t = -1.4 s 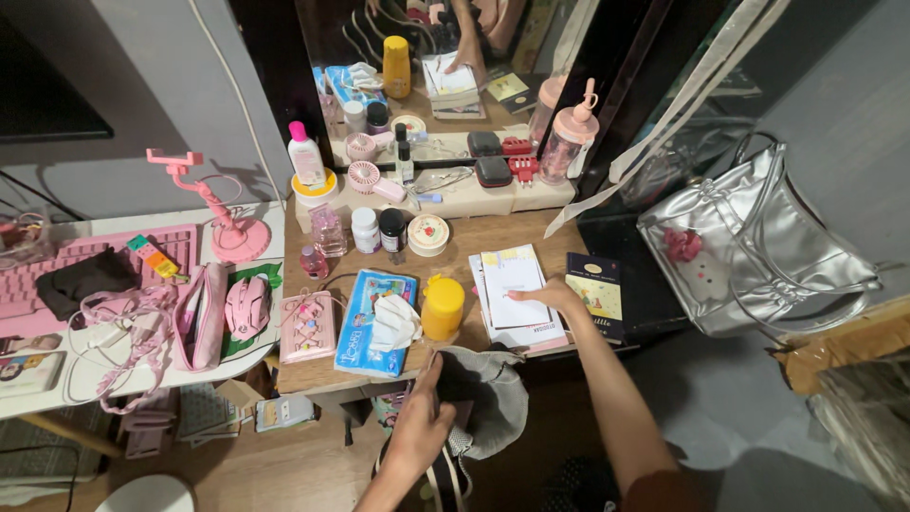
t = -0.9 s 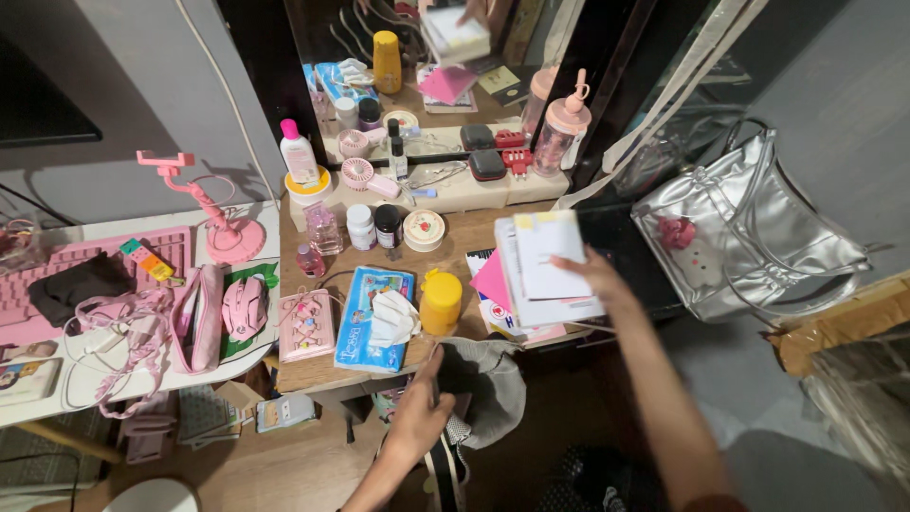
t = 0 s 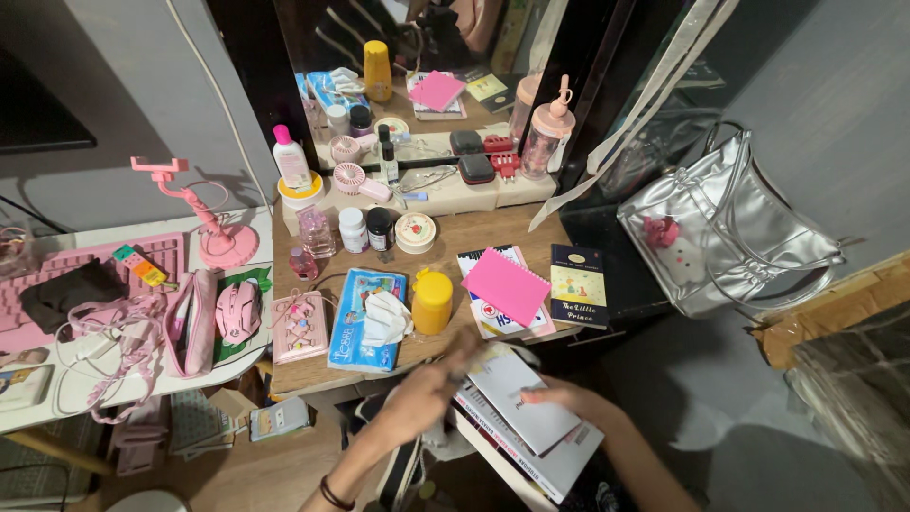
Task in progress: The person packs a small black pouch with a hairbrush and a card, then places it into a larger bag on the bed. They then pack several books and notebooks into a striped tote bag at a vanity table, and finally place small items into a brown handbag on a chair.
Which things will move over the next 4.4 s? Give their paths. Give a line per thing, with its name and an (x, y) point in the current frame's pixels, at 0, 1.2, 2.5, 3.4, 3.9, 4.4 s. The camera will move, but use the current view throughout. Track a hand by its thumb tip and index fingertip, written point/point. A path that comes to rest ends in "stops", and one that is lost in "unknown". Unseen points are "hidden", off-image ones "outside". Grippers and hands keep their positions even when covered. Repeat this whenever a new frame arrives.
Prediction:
striped tote bag with grey lining: (419, 434) (454, 402) (447, 405) (422, 385) (455, 363) (461, 362)
small white notebook: (523, 398) (566, 358) (532, 375) hidden hidden hidden
white book with printed text: (537, 431) (558, 391) (507, 270) stops
English Killer book with Union Jack cover: (512, 448) (534, 418) hidden hidden hidden hidden
left hand: (450, 387)/(477, 345) (423, 366)/(433, 340) (447, 380)/(448, 341) (453, 400)/(460, 341) (441, 378)/(438, 329) (431, 348)/(434, 335)
right hand: (526, 394)/(511, 384) (570, 362)/(553, 349) (536, 376)/(509, 366) (457, 368)/(446, 355) (472, 337)/(462, 328) (474, 338)/(462, 321)

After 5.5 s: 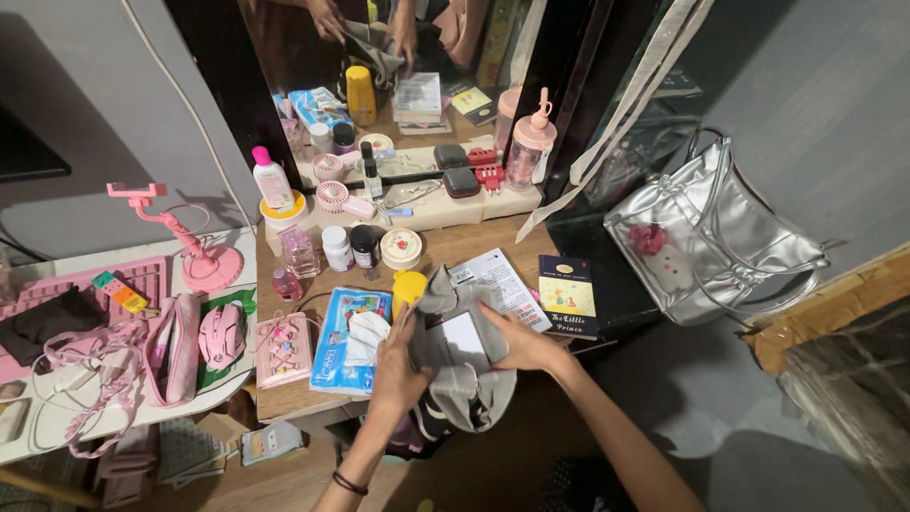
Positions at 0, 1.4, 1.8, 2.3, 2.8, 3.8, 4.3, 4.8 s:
white book with printed text: (500, 290) (492, 273) (507, 274) (509, 281) (584, 284) (480, 329) (458, 339) (458, 339)
English Killer book with Union Jack cover: hidden hidden (496, 267) (496, 267) (496, 267) (496, 267) (497, 284) (503, 290)
left hand: (429, 372)/(411, 311) (419, 353)/(404, 307) (423, 354)/(411, 305) (427, 353)/(416, 306) (429, 355)/(416, 307) (439, 359)/(427, 299) (436, 359)/(424, 300) (425, 353)/(413, 296)
right hand: (487, 372)/(477, 302) (488, 298)/(522, 269) (515, 286)/(531, 259) (530, 306)/(535, 311) (621, 322)/(638, 311) (472, 330)/(479, 318) (514, 298)/(532, 284) (512, 321)/(532, 306)

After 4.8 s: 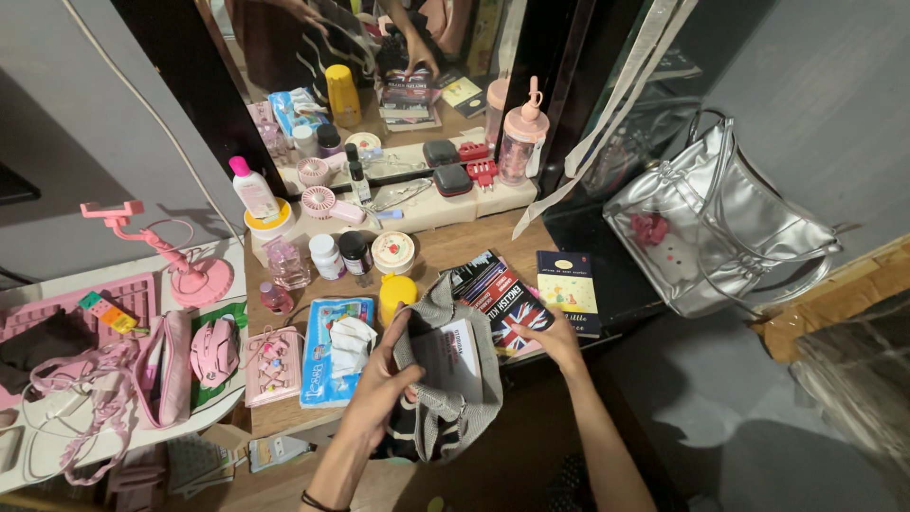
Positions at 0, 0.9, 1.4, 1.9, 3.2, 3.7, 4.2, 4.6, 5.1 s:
striped tote bag with grey lining: (441, 384) (440, 392) (434, 401) (424, 390) (451, 374) (450, 380) (448, 386) (446, 394) (446, 382)
English Killer book with Union Jack cover: (502, 304) (560, 312) (507, 378) (474, 361) (453, 351) stops
bright pink spiral notebook: hidden (482, 292) (482, 292) (482, 292) (491, 291) (531, 291) (516, 328) (470, 348) (441, 356)
left hand: (421, 375)/(407, 313) (423, 373)/(411, 312) (436, 372)/(419, 312) stops
right hand: (516, 329)/(537, 311) (603, 315)/(615, 290) (546, 352)/(545, 322) (492, 331)/(498, 307) (494, 306)/(524, 302) (561, 294)/(570, 290) (555, 319)/(560, 303) (500, 335)/(502, 305) (508, 319)/(511, 303)

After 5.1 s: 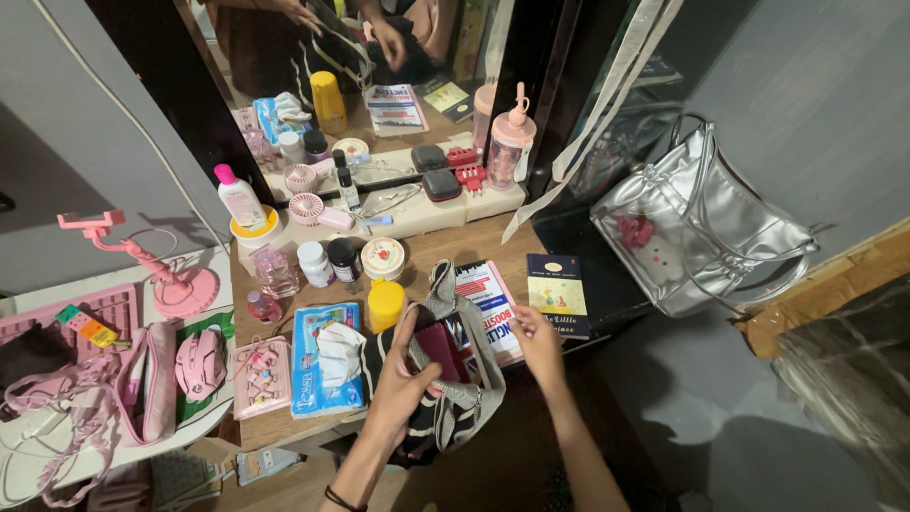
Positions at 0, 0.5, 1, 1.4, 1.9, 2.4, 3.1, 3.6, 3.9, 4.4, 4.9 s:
striped tote bag with grey lining: (444, 381) (444, 383) (449, 384) (454, 389) (448, 402) (436, 401) (434, 400) (427, 394) (432, 392) stops
English Booster book: (491, 310) (489, 309) (546, 311) (554, 328) (525, 363) (505, 355) (476, 361) (452, 357) (443, 356) stops
light pink patterned notebook: (497, 305) (497, 305) (497, 305) (497, 305) (497, 305) (497, 305) (497, 305) (497, 305) (497, 305) (494, 314) (563, 264)
left hand: (437, 370)/(415, 308) (438, 377)/(415, 309) (442, 373)/(421, 307) (446, 374)/(425, 308) (446, 375)/(422, 309) (451, 389)/(433, 316) (451, 386)/(430, 318) (454, 386)/(434, 317) (445, 387)/(424, 319) (438, 382)/(417, 315) (436, 384)/(416, 318)
right hand: (506, 322)/(509, 307) (493, 341)/(505, 326) (594, 309)/(584, 307) (605, 321)/(585, 315) (565, 326)/(553, 318) (529, 319)/(522, 322) (475, 389)/(486, 329) (456, 389)/(460, 322) (504, 340)/(500, 323) (492, 334)/(521, 303) (569, 299)/(575, 279)

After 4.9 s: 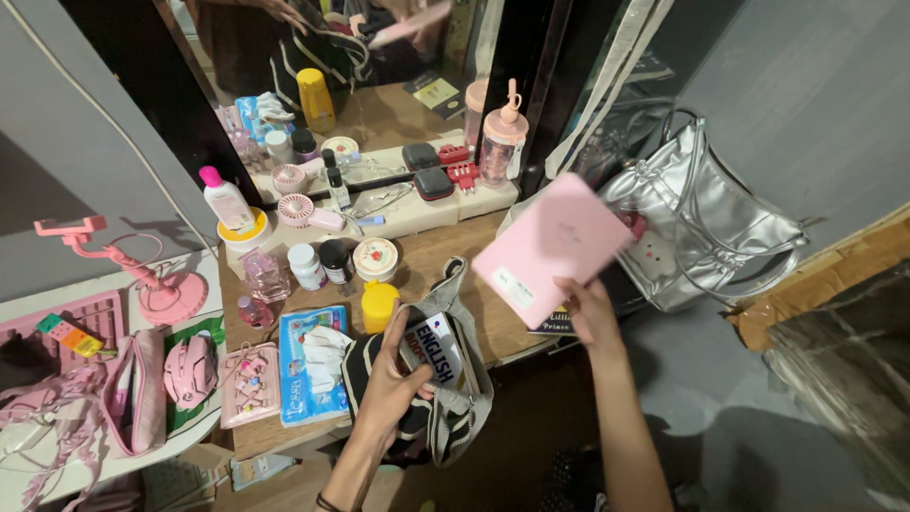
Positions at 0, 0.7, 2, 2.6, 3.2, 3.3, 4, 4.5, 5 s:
striped tote bag with grey lining: (427, 384) (425, 402) (414, 402) (409, 396) (416, 394) (417, 385) (475, 338) (474, 345) (463, 340)
light pink patterned notebook: (553, 249) hidden (482, 371) (429, 359) (432, 349) stops
left hand: (428, 374)/(405, 308) (430, 379)/(407, 313) (436, 377)/(409, 313) (444, 387)/(423, 316) (439, 390)/(415, 314) (440, 379)/(418, 308) (448, 367)/(429, 294) (467, 326)/(426, 299) (465, 314)/(425, 290)
right hand: (559, 284)/(565, 264) (528, 327)/(515, 322) (538, 344)/(532, 340) (464, 366)/(473, 325) (483, 362)/(484, 340) (475, 362)/(464, 344) (523, 282)/(527, 288) (508, 282)/(512, 288) (497, 296)/(504, 295)

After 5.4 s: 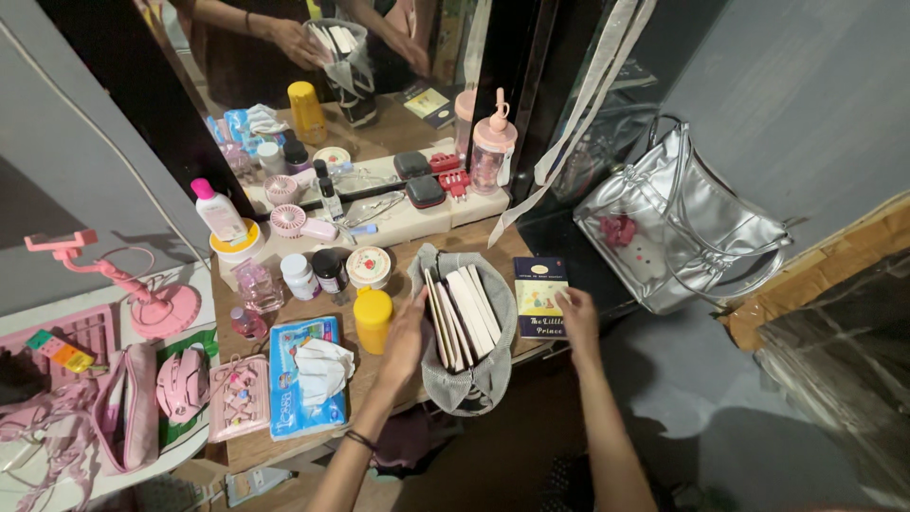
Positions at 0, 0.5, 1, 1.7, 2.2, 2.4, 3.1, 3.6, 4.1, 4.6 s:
striped tote bag with grey lining: (464, 331) (454, 341) (453, 339) (450, 367) (470, 342) (466, 333) (467, 323) (469, 319) (468, 320) (471, 328)
The Little Prince book: (542, 297) (537, 300) (573, 246) (471, 313) (465, 297) (438, 291) (440, 313) (446, 319) stops
left hand: (419, 300)/(425, 285) (437, 317)/(415, 296) (437, 313)/(412, 292) (437, 335)/(434, 316) (427, 343)/(417, 291) (425, 344)/(416, 287) (425, 339)/(415, 286) (425, 332)/(415, 286) (418, 251)/(411, 251) (462, 211)/(466, 174)
right hand: (556, 290)/(564, 288) (532, 314)/(572, 310) (591, 256)/(591, 247) (475, 336)/(495, 294) (480, 321)/(492, 290) (455, 317)/(465, 276) (449, 319)/(437, 294) (464, 315)/(476, 278) (487, 352)/(509, 325) (535, 335)/(538, 292)

